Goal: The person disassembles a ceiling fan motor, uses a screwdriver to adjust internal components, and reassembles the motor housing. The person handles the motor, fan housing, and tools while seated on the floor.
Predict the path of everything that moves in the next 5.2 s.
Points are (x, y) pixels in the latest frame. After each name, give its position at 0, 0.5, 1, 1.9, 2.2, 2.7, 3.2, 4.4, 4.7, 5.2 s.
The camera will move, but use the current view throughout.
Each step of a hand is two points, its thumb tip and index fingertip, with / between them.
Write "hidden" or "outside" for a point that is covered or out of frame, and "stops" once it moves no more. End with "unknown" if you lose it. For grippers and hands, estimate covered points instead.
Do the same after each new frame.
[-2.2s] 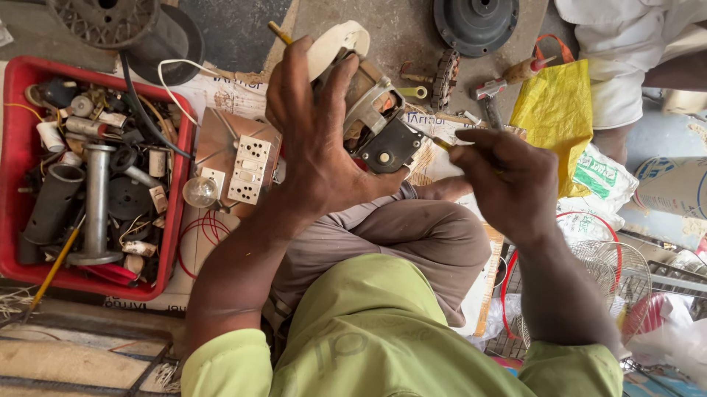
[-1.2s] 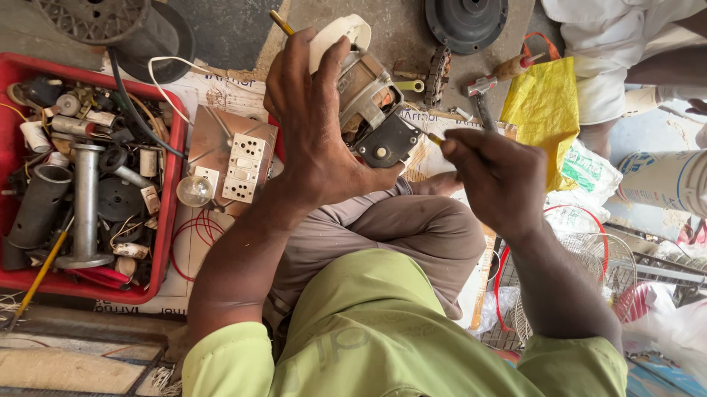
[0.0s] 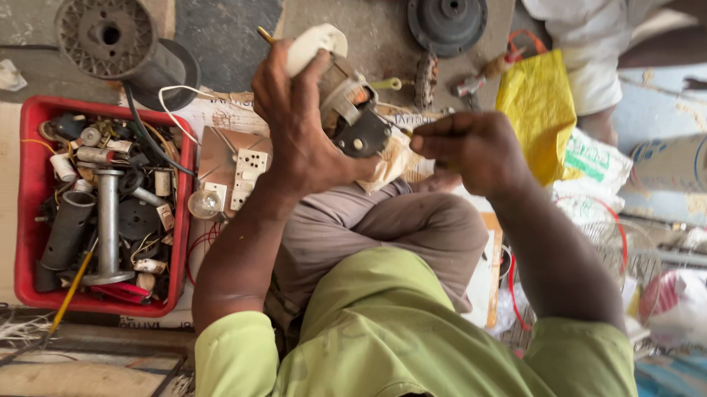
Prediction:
fan motor with white cover and black gearbox: (345, 97) (326, 120) (314, 127) (325, 124) (317, 127) (341, 113) (348, 98) (359, 87) stops
yellow-handled screwdriver: (410, 135) (502, 151) (455, 152) (449, 152) (449, 156) (462, 138) outside outside (445, 33) outside
left hand: (384, 149)/(321, 59) (360, 183)/(313, 81) (376, 183)/(321, 81) (326, 88)/(290, 45) (300, 98)/(281, 57) (313, 63)/(312, 50) (318, 49)/(318, 25) (333, 28)/(336, 24) (333, 33)/(336, 25) (332, 35)/(335, 26)
right hand: (418, 146)/(420, 133) (498, 119)/(499, 119) (442, 127)/(442, 128) (433, 131)/(438, 138) (439, 128)/(440, 132) (462, 101)/(460, 106) outside outside outside outside

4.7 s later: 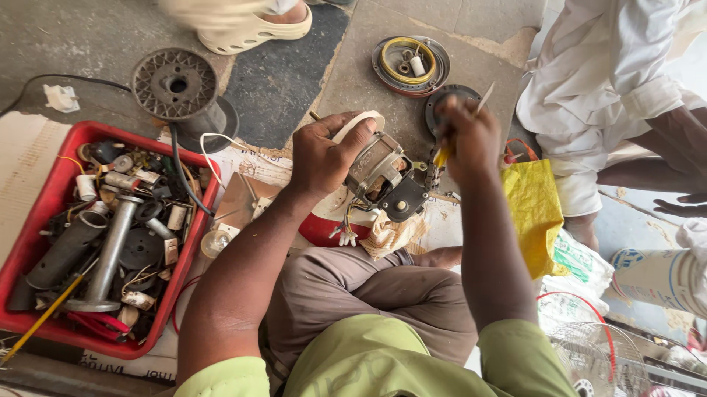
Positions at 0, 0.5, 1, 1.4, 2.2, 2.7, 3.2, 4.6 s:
fan motor with white cover and black gearbox: (378, 168) (376, 170) (376, 174) (376, 175) (379, 171) (374, 168) (379, 163) (355, 185)
yellow-handled screwdriver: (456, 138) (462, 110) (426, 49) (456, 77) (450, 33) (413, 73) (446, 162) (488, 223)
purple banknote: hidden hidden (415, 5) (462, 28) outside (353, 85) (349, 88) hidden
left hand: (369, 125)/(370, 118) (368, 126)/(369, 118) (370, 130)/(370, 122) (370, 131)/(371, 125) (372, 128)/(374, 123) (336, 109)/(338, 109) (336, 109)/(340, 115) (355, 149)/(343, 124)
right hand: (447, 100)/(449, 101) (468, 55)/(461, 64) outside (492, 4)/(479, 21) outside (377, 96)/(370, 80) (404, 187)/(413, 141) (498, 182)/(494, 188)

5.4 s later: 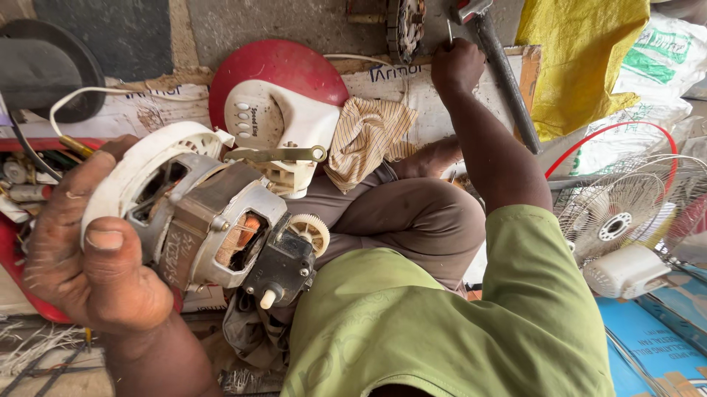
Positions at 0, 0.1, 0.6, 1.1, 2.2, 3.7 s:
fan motor with white cover and black gearbox: (210, 221) (216, 219) (198, 214) (208, 186) (211, 227) (211, 227)
yellow-handled screwdriver: (451, 40) (448, 35) (460, 324) (462, 167) (468, 177) (464, 222)
left hand: (116, 230)/(109, 178) (115, 226)/(110, 174) (114, 190)/(111, 140) (120, 182)/(116, 143) (456, 245)/(464, 234) (447, 251)/(430, 244)
right hand: (441, 27)/(444, 35) (439, 26)/(440, 29) (447, 194)/(443, 190) (472, 144)/(471, 144) (462, 187)/(453, 165) (467, 223)/(443, 211)

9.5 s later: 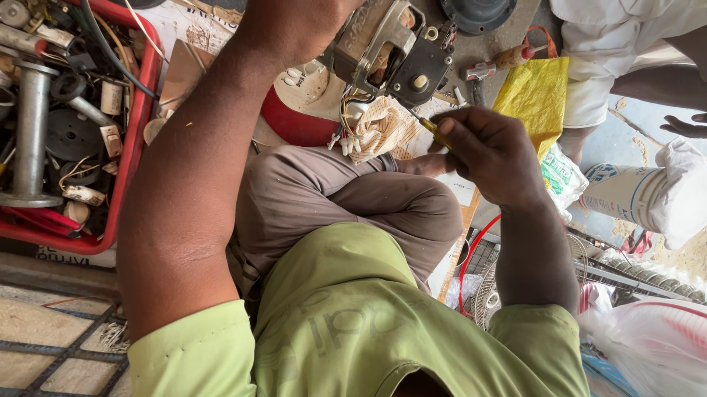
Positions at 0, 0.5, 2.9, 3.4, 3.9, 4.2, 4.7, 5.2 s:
fan motor with white cover and black gearbox: hidden (360, 44) hidden hidden (355, 39) (343, 42) (272, 22) (257, 11)
yellow-handled screwdriver: (431, 128) (439, 135) (414, 128) (401, 136) (408, 161) (398, 130) (434, 132) (434, 132)
right hand: (444, 133)/(437, 122) (428, 138)/(429, 121) (420, 139)/(419, 127) (402, 157)/(401, 139) (418, 154)/(404, 148) (404, 112)/(399, 108) (419, 249)/(408, 244) (394, 283)/(384, 265)

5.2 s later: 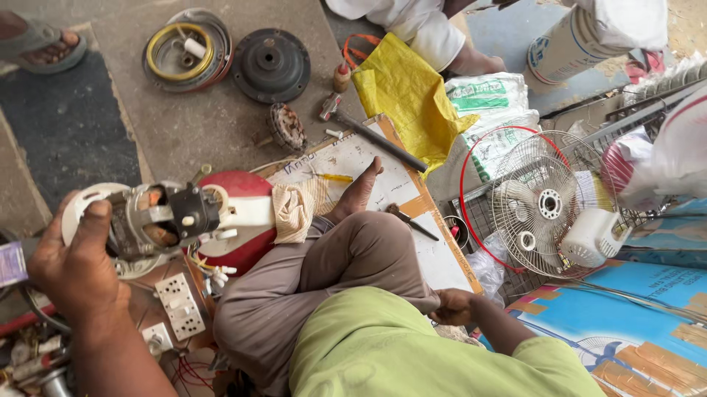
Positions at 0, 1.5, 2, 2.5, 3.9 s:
fan motor with white cover and black gearbox: (144, 221) (113, 227) (148, 228) (178, 228) (260, 88)
black wallet: hidden hidden (470, 284) (453, 224) hidden
left hand: (98, 205)/(78, 190) (89, 208)/(100, 201) unknown
right hand: (412, 303)/(396, 294) (406, 311)/(398, 277) (468, 311)/(453, 277) (458, 251)/(441, 223) (339, 213)/(365, 208)

